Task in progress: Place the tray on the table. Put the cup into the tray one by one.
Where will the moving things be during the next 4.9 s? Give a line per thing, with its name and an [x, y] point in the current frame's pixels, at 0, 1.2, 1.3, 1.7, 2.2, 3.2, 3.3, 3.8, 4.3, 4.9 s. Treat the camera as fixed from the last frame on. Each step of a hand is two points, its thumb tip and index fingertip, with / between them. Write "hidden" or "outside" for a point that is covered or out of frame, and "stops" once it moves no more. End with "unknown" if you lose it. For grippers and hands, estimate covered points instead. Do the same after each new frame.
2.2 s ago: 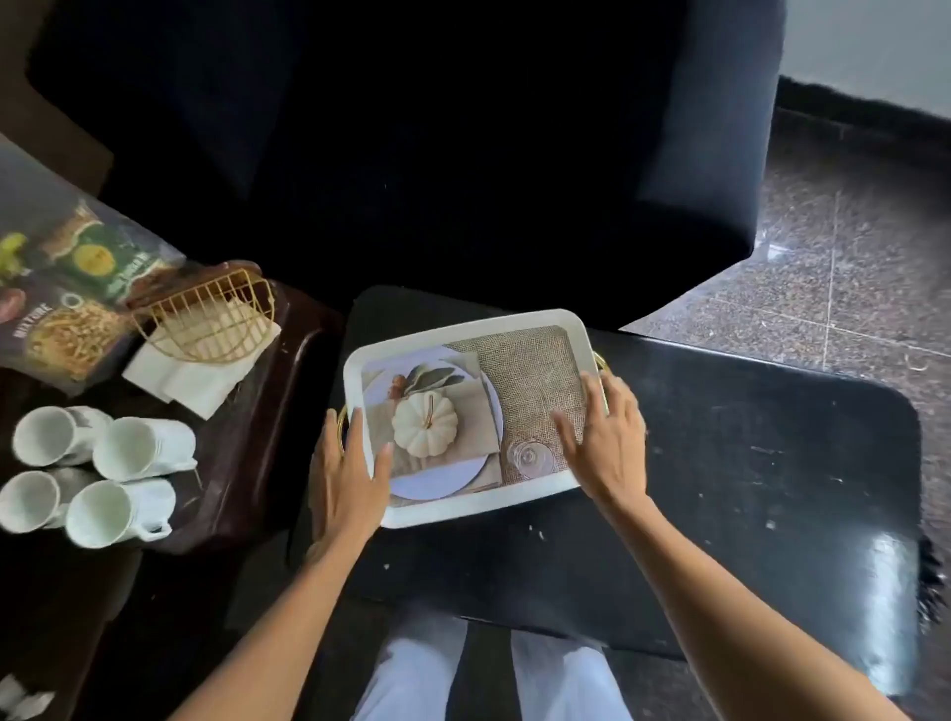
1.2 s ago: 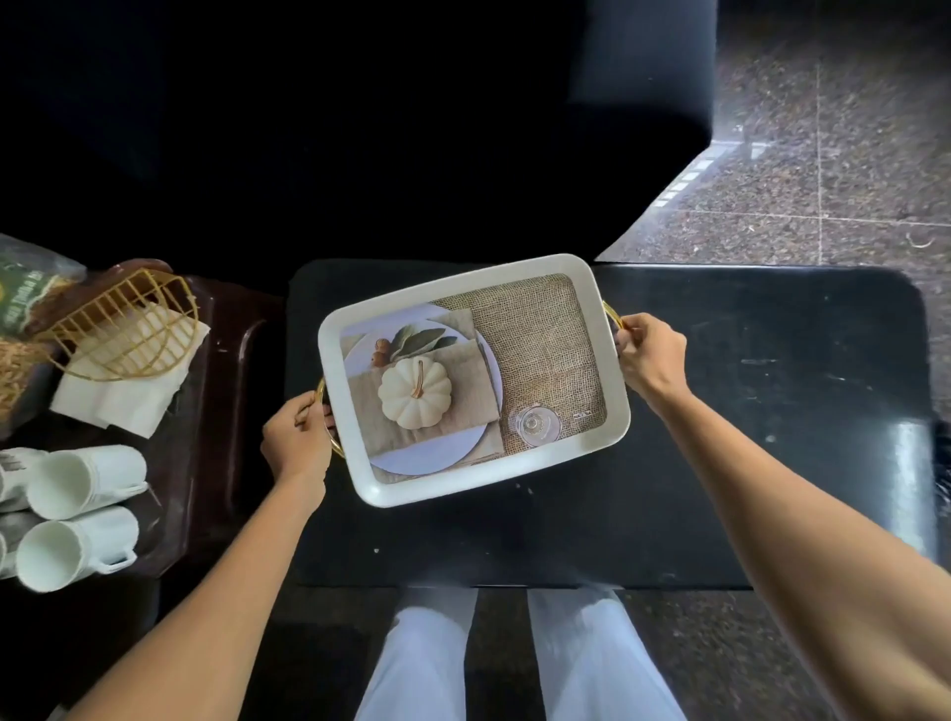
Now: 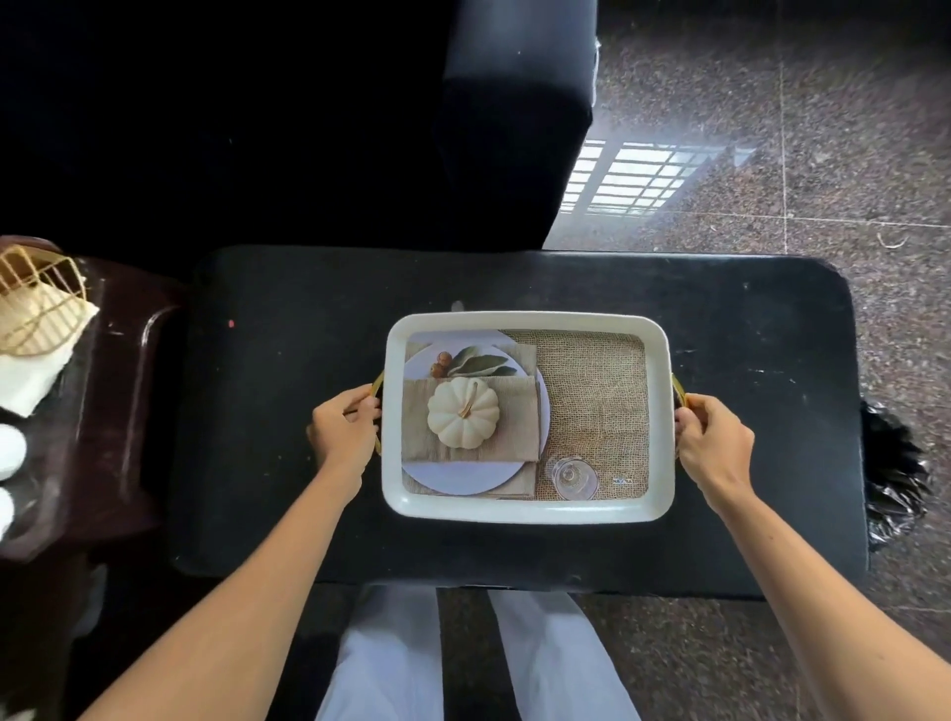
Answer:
white tray with gold handles: [528, 418] [566, 409] stops
plain white mug: [4, 510] [4, 510] [4, 510] outside outside [419, 457] [424, 463] [423, 480] [415, 479] [415, 479]
left hand: [367, 400]/[368, 385] outside outside outside outside [368, 451]/[378, 443] [377, 457]/[390, 450] [385, 479]/[397, 476] [287, 482]/[297, 458] outside
right hand: [687, 409]/[676, 405] outside outside outside outside [442, 480]/[439, 466] [452, 480]/[449, 467] [452, 492]/[451, 478] [415, 504]/[420, 456] outside

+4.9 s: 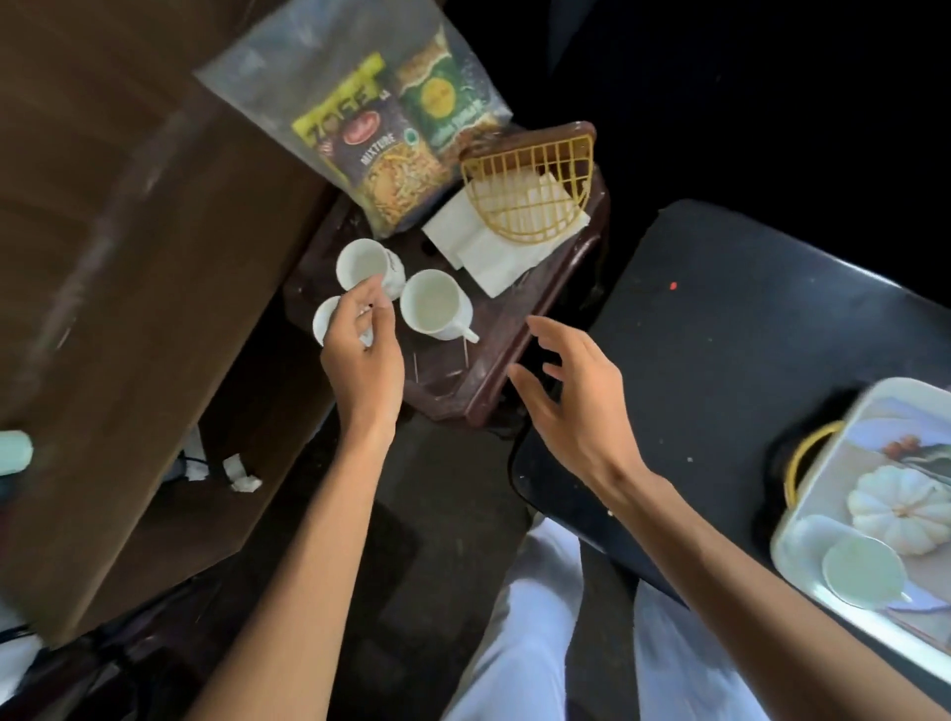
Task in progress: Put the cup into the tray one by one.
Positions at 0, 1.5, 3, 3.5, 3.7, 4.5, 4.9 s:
plain white mug: [435, 305] [577, 388] [863, 499] [871, 495] stops
patterned white cup: [336, 321] [336, 321] [336, 321] [336, 321] [336, 321] [336, 321] [357, 332]
left hand: [379, 298]/[381, 277] [541, 378]/[549, 354] [857, 454]/[873, 471] [727, 412]/[739, 402] [570, 376]/[589, 354] [315, 329]/[314, 306] [311, 334]/[328, 318]
right hand: [513, 369]/[531, 321] [618, 421]/[620, 417] [924, 538]/[923, 520] [817, 493]/[864, 438] [645, 455]/[693, 371] [363, 386]/[373, 323] [374, 360]/[367, 321]

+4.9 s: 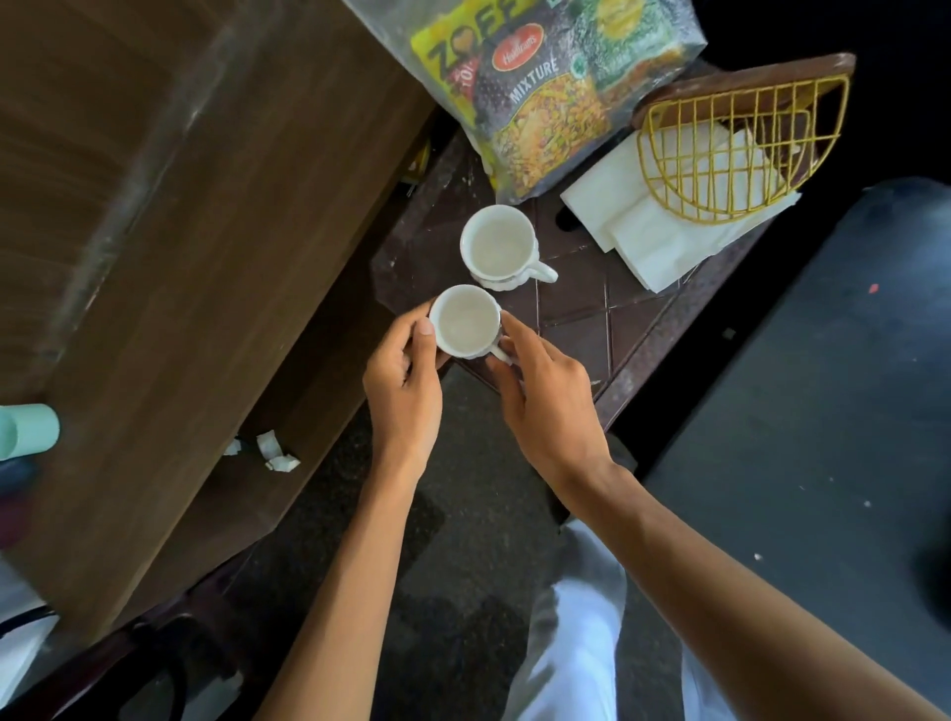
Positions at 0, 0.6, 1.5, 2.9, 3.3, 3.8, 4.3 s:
patterned white cup: [467, 323] [680, 418] outside outside stops
patterned white cup: [499, 247] [499, 247] [499, 247] [499, 247] [499, 247] [499, 247] [518, 269]
left hand: [421, 326]/[437, 304] [647, 427]/[653, 397] outside outside [683, 378]/[694, 349] [451, 235]/[456, 215] [459, 248]/[496, 235]
right hand: [499, 363]/[493, 314] [758, 462]/[763, 428] outside outside [839, 474]/[871, 414] [572, 294]/[583, 250] [570, 303]/[564, 294]

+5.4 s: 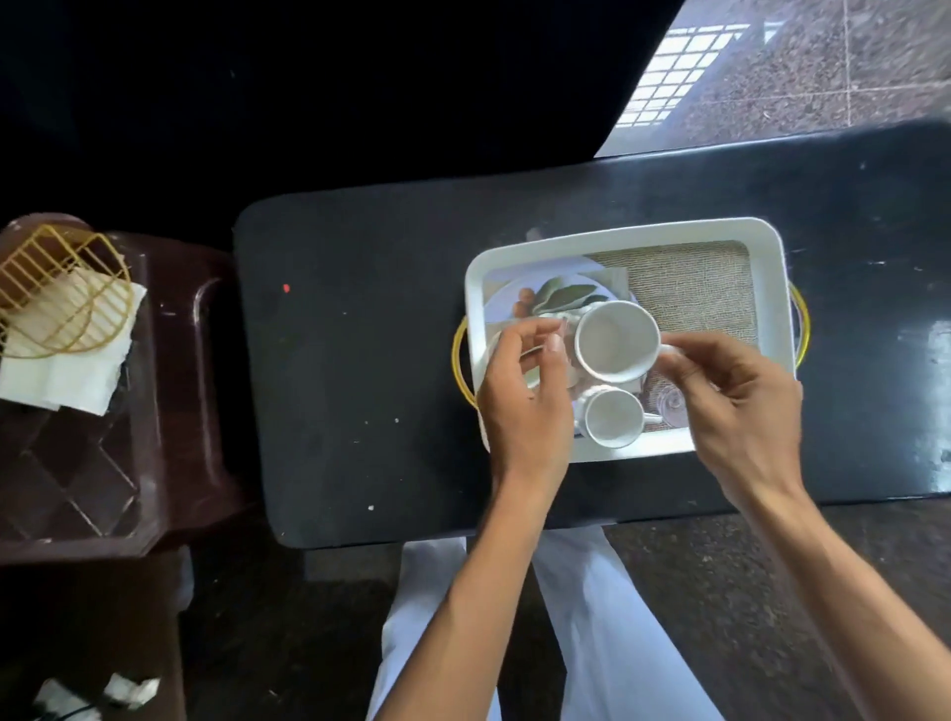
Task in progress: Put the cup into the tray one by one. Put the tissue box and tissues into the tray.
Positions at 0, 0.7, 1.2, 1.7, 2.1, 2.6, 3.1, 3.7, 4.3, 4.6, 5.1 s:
gold wire tissue holder with wooden base: [62, 288] [62, 288] [62, 288] [62, 288] [62, 288] [70, 280] [19, 317] [456, 385] [744, 349] [737, 356] [723, 362]
left hand: [549, 340]/[565, 330] [493, 355]/[510, 348] [441, 379]/[457, 367] [214, 434]/[213, 406] [52, 369]/outside [104, 333]/[30, 236] [17, 367]/outside [455, 422]/[415, 357] [722, 322]/[738, 312] [709, 317]/[731, 320] [709, 326]/[707, 323]
right hand: [658, 349]/[654, 340] [643, 351]/[640, 342] [635, 353]/[632, 330] [359, 419]/[369, 337] [120, 421]/[133, 322] [97, 401]/[109, 315] [72, 367]/[117, 302] [498, 425]/[482, 392] [843, 338]/[777, 356] [848, 327]/[779, 347] [818, 339]/[775, 354]

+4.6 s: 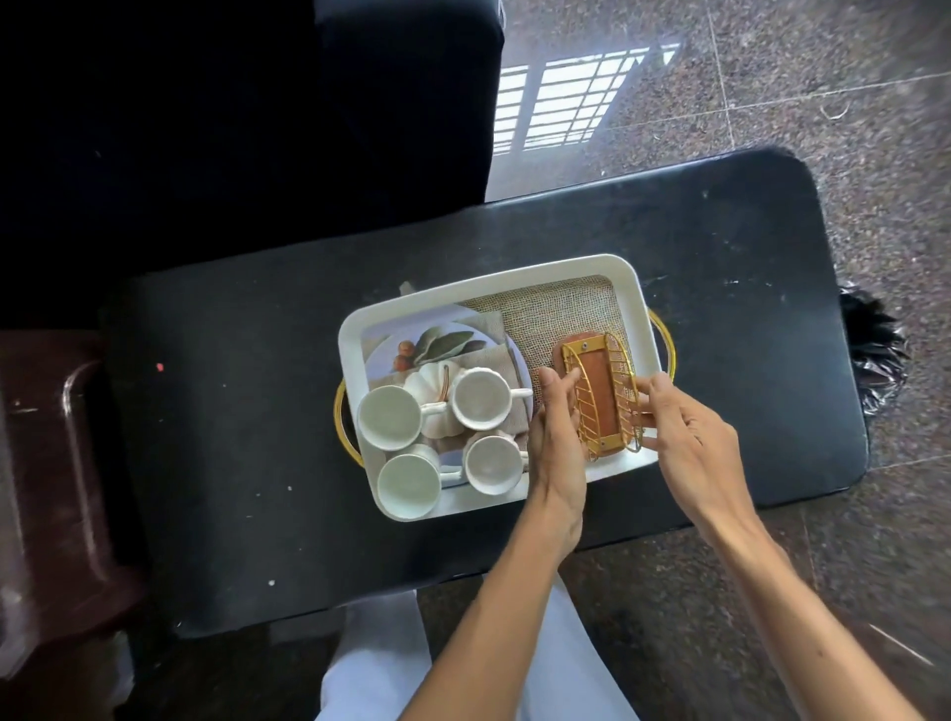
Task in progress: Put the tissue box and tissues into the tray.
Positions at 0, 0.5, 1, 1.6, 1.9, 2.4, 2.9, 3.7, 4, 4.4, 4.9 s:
white paper tissues: outside outside outside outside outside outside [78, 483] [387, 447] [561, 406] [619, 392] [606, 400]
left hand: [547, 367]/[583, 361] [537, 380]/[561, 366] [206, 474]/[192, 421] outside outside outside [18, 538]/[40, 512] [317, 404]/[330, 389] [503, 343]/[500, 342] [587, 330]/[581, 332] [552, 349]/[552, 313]
right hand: [666, 367]/[616, 388] [649, 377]/[628, 389] [259, 483]/[296, 388] outside outside outside [38, 537]/[33, 475] [401, 481]/[408, 461] [594, 453]/[597, 438] [643, 444]/[652, 426] [609, 452]/[634, 424]

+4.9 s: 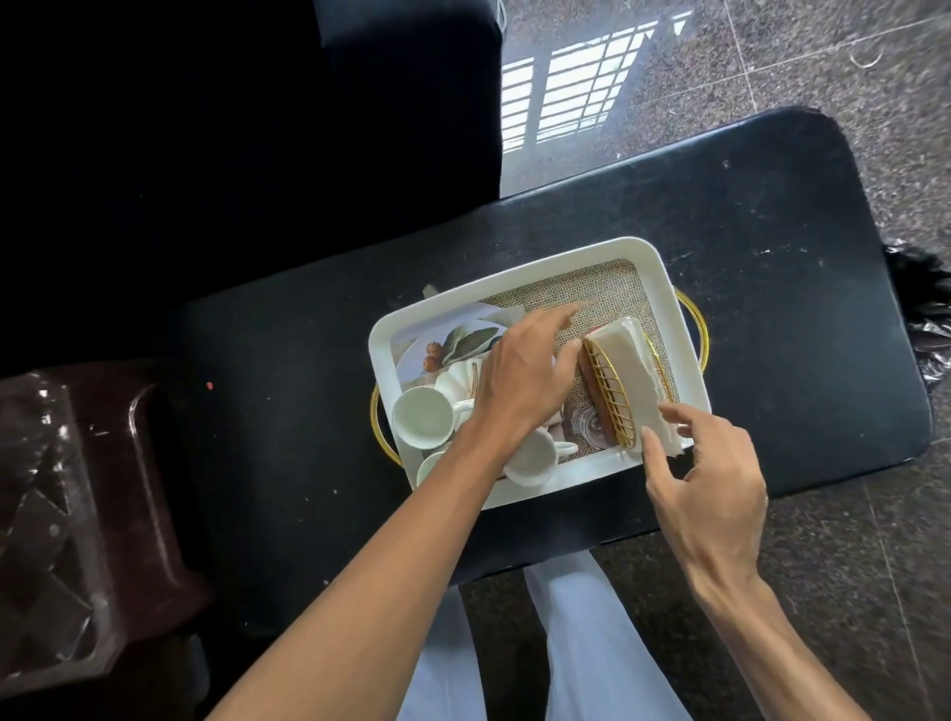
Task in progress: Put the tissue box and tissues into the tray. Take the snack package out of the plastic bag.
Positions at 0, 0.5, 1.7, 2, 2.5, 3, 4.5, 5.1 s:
clear zip bag of snack packets: outside outside outside outside [260, 510] [397, 576] [674, 426] [766, 342]
left hand: [577, 337]/[574, 301] [298, 439]/[266, 397] outside outside outside unknown
right hand: [643, 436]/[668, 406] [353, 449]/[382, 365] outside outside outside unknown

